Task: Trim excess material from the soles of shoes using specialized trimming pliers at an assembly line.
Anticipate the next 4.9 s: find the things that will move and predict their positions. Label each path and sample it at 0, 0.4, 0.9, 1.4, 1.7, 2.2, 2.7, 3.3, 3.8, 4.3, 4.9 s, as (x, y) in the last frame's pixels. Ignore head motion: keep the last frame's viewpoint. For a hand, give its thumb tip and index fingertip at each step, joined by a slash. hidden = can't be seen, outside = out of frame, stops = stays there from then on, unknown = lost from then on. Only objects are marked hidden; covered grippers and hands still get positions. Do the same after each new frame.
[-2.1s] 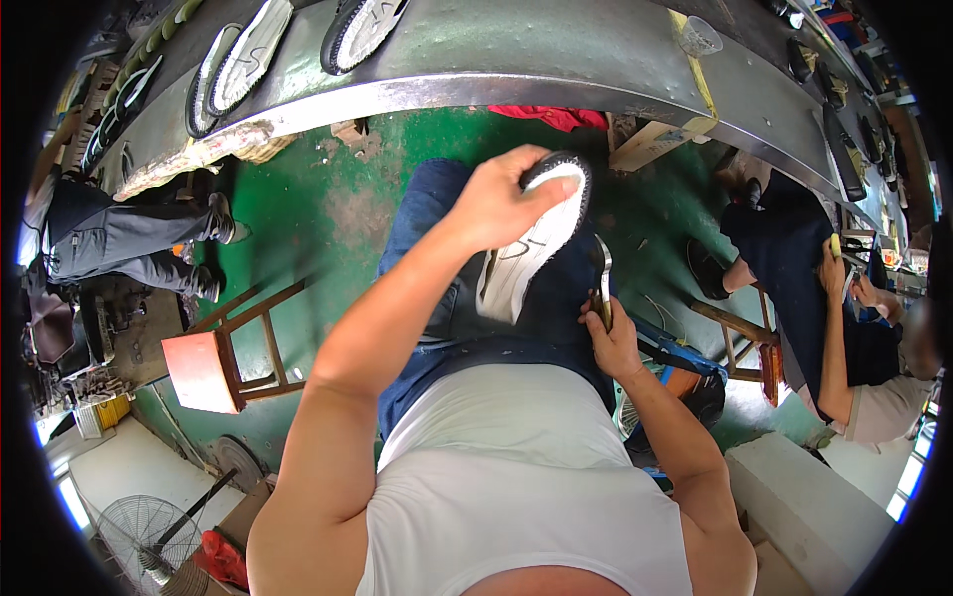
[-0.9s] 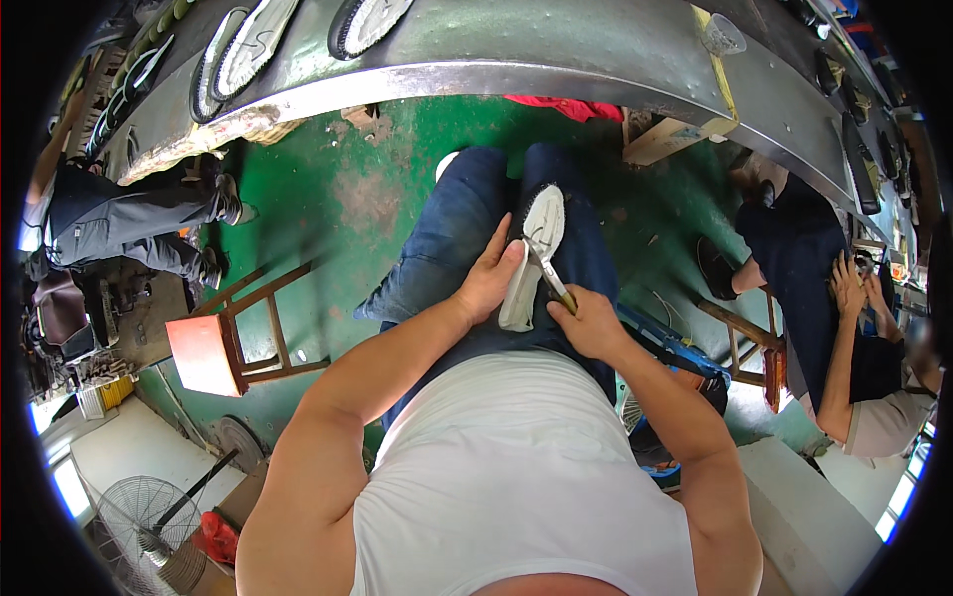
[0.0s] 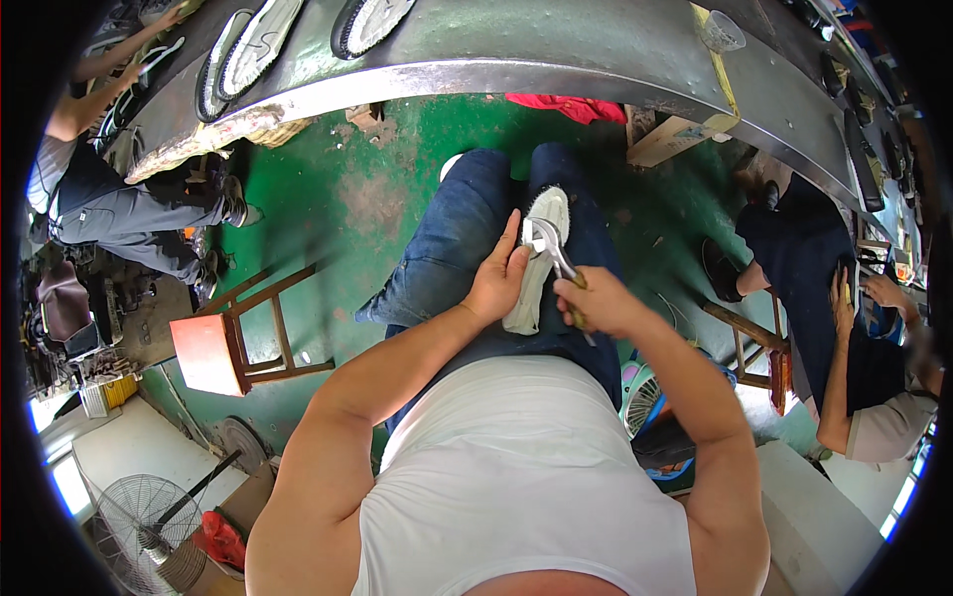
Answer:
metal trimming pliers: (563, 265) (593, 269) (555, 245) (563, 311) (547, 306) (583, 323) (599, 288) (594, 270) (591, 269) (561, 273) (557, 245)
black and olive shoe with white bottom: (538, 258) (540, 261) (537, 258) (538, 262) (536, 263) (549, 265) (530, 196) outside outside hidden hidden
black and olive shoe with white bottom: (372, 22) (372, 22) (372, 22) (372, 22) (372, 22) (372, 22) (372, 22) (385, 33) (396, 41) (508, 267) (516, 266)
left hand: (527, 252)/(516, 214) (535, 255)/(545, 221) (536, 256)/(506, 219) (543, 254)/(539, 238) (541, 255)/(538, 240) (535, 306)/(514, 252) (490, 228)/(493, 185) outside outside (510, 215)/(503, 179) (520, 210)/(516, 182)
right hand: (555, 287)/(560, 299) (589, 280)/(580, 301) (564, 257)/(581, 266) (582, 338)/(595, 333) (569, 328)/(579, 312) (592, 337)/(605, 349) (600, 297)/(589, 311) (599, 277)/(583, 295) (598, 276)/(582, 295) (569, 315)/(567, 300) (556, 281)/(554, 283)

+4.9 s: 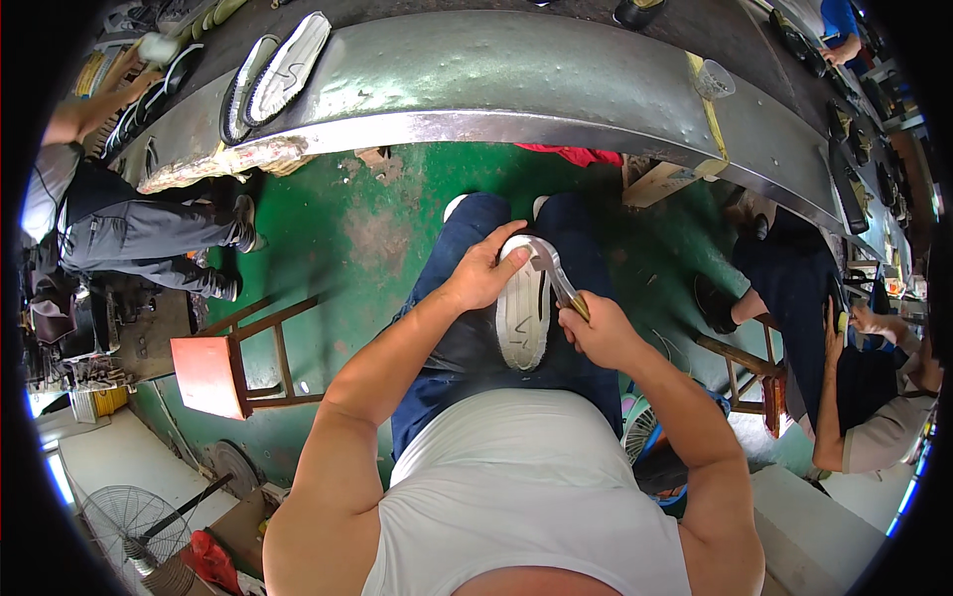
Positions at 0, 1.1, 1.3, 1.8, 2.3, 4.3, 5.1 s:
metal trimming pliers: (561, 283) (584, 290) (574, 293) (593, 245) (616, 290) (581, 317) (558, 327)
black and olive shoe with white bottom: (523, 302) (532, 333) (529, 340) (545, 287) (549, 302) (566, 302) (549, 289)
left hand: (528, 251)/(523, 224) (528, 370)/(527, 302) (533, 379)/(518, 315) (532, 289)/(525, 251) (528, 324)/(543, 285) (538, 346)/(525, 285) (505, 278)/(517, 277)
right hand: (560, 316)/(558, 318) (564, 322)/(561, 300) (553, 322)/(550, 303) (557, 279)/(579, 270) (598, 327)/(601, 314) (617, 353)/(618, 342) (573, 353)/(571, 329)

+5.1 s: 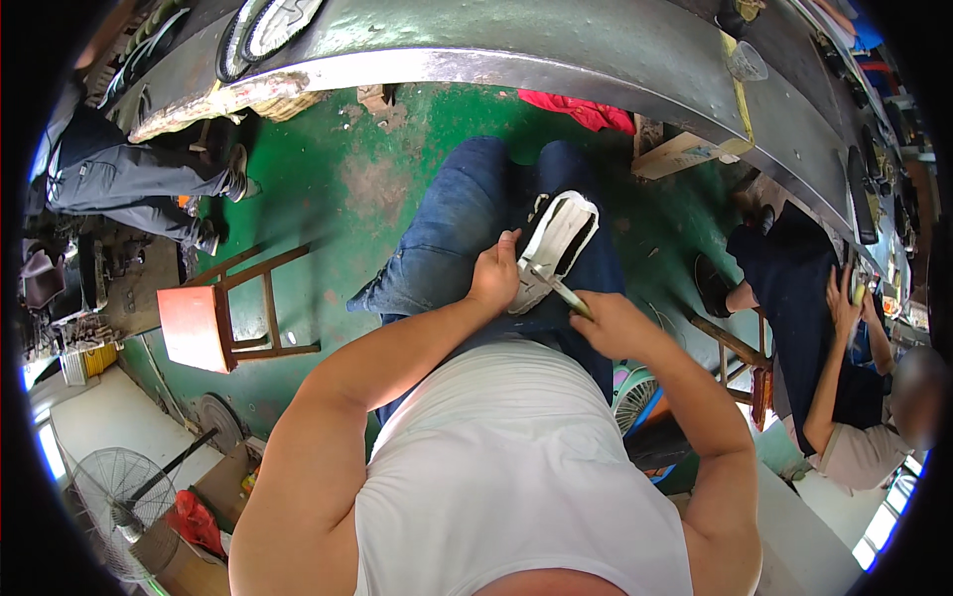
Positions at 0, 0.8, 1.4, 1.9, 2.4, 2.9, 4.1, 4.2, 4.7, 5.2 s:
metal trimming pliers: (561, 291) (580, 256) (587, 236) (559, 271) (582, 267) (539, 207) (590, 282) (586, 282) (601, 270) (565, 269)
black and olive shoe with white bottom: (552, 250) (558, 248) (550, 251) (547, 259) (523, 235) (517, 232) (546, 259) (548, 259) (555, 266) (535, 256)
left hand: (510, 234)/(521, 234) (541, 259)/(548, 221) (550, 278)/(565, 235) (529, 274)/(517, 242) (495, 251)/(497, 212) (486, 250)/(489, 213) (544, 244)/(540, 230) (546, 239)/(544, 235) (554, 241)/(546, 243) (550, 229)/(541, 213)
right hand: (575, 319)/(575, 294) (594, 282)/(600, 270) (592, 252)/(603, 258) (570, 287)/(581, 293) (577, 299)/(575, 287) (543, 241)/(537, 252) (596, 320)/(597, 316) (590, 320)/(589, 315) (606, 296)/(611, 309) (561, 293)/(564, 306)

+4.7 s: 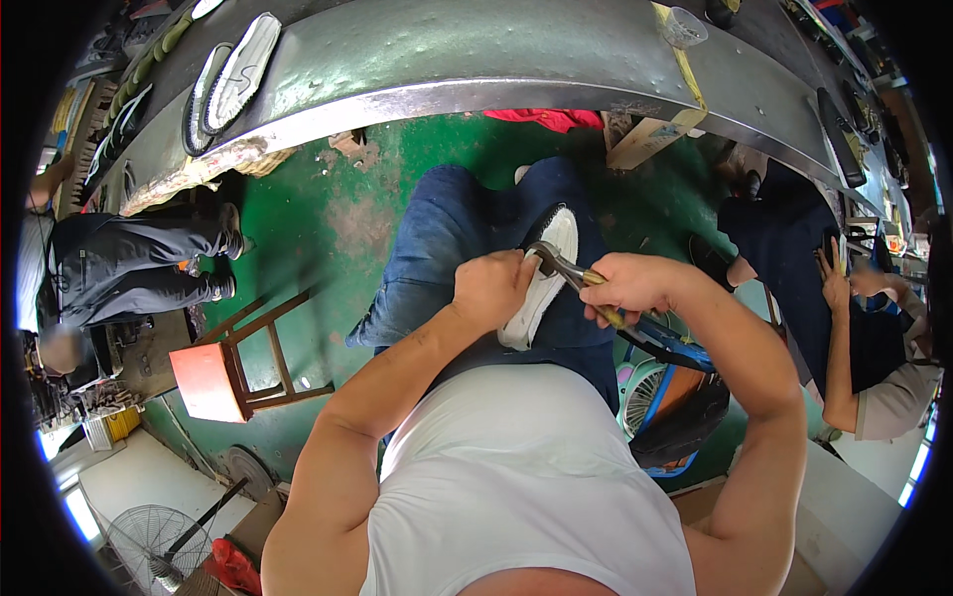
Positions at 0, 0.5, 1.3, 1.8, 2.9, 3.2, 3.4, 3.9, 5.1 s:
metal trimming pliers: (573, 274) (542, 279) (563, 242) (560, 314) (702, 171) (753, 82) (746, 82) (748, 97) (714, 137)
black and olive shoe with white bottom: (539, 277) (520, 267) (526, 278) (525, 274) (513, 236) outside outside outside outside
black and olive shoe with white bottom: hidden hidden hidden hidden outside outside outside outside (335, 36)
black and olive shoe with white bottom: hidden hidden hidden hidden outside outside outside outside (385, 54)
left hand: (523, 254)/(518, 257) (518, 243)/(511, 228) (537, 255)/(510, 235) (542, 258)/(516, 233) (504, 253)/(497, 205) outside outside outside (417, 33)/outside
right hand: (582, 300)/(590, 311) (541, 304)/(548, 316) (571, 264)/(586, 273) (577, 330)/(589, 320) (699, 199)/(698, 195) (754, 101)/(769, 98) (751, 99)/(766, 98) (751, 110)/(767, 108) (710, 143)/(711, 140)

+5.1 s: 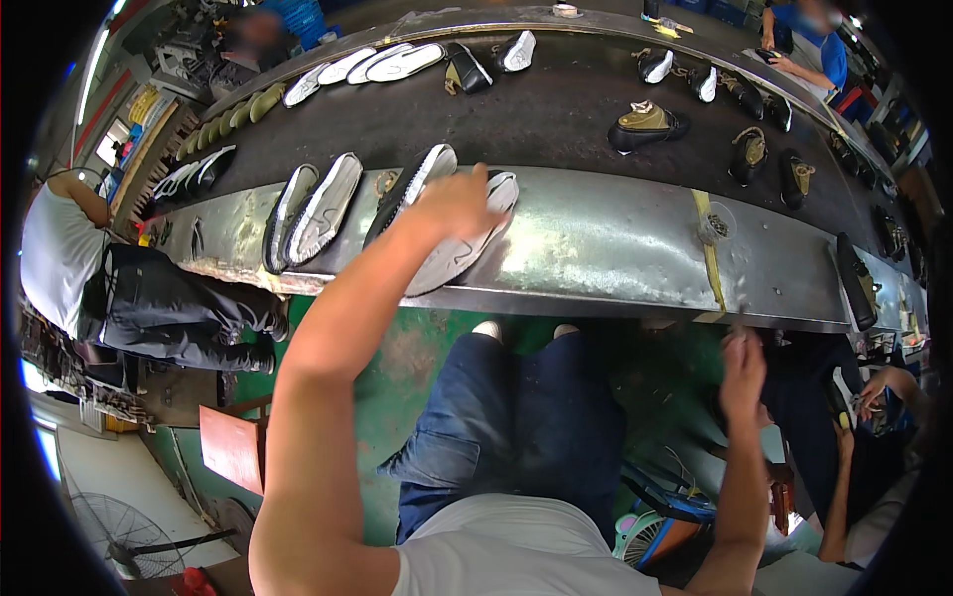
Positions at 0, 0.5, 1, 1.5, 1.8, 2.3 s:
metal trimming pliers: (739, 331) (584, 399) (539, 418) (582, 448) (592, 463) (591, 440)
black and olive shoe with white bottom: (463, 238) (541, 434) (550, 454) (546, 446) (556, 446) (553, 444)
left hand: (493, 224)/(475, 171) (551, 413)/(550, 361) (557, 418)/(565, 387) (549, 405)/(554, 377) (555, 407)/(560, 377) (558, 402)/(562, 379)
right hand: (734, 339)/(736, 333) (547, 446)/(571, 407) (573, 416)/(571, 399) (575, 477)/(570, 472) (592, 461)/(576, 463) (582, 461)/(585, 465)

